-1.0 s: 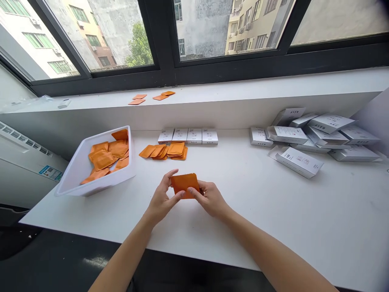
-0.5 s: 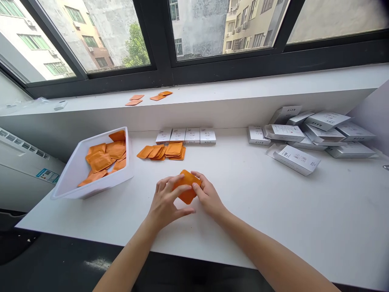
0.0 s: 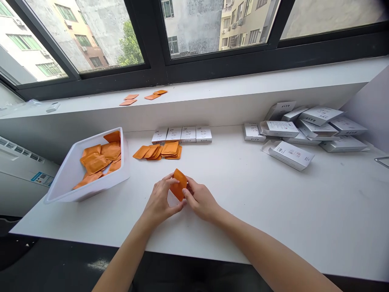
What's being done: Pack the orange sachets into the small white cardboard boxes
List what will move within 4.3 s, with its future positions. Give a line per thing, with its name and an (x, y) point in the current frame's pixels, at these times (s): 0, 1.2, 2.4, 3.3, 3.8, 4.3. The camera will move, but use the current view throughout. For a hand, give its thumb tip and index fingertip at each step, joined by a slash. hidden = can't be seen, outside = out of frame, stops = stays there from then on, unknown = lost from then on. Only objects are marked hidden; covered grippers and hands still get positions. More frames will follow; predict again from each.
stack of orange sachets: (179, 184) (172, 145) stops
left hand: (182, 200)/(179, 183) (177, 150)/(168, 144) (118, 154)/(115, 143) (110, 158)/(98, 151) (178, 196)/(178, 163) (113, 171)/(104, 169)
right hand: (185, 190)/(177, 179) (183, 203)/(193, 209) (180, 202)/(182, 207) (188, 175)/(185, 180) (188, 177)/(185, 175) (186, 182)/(181, 180)

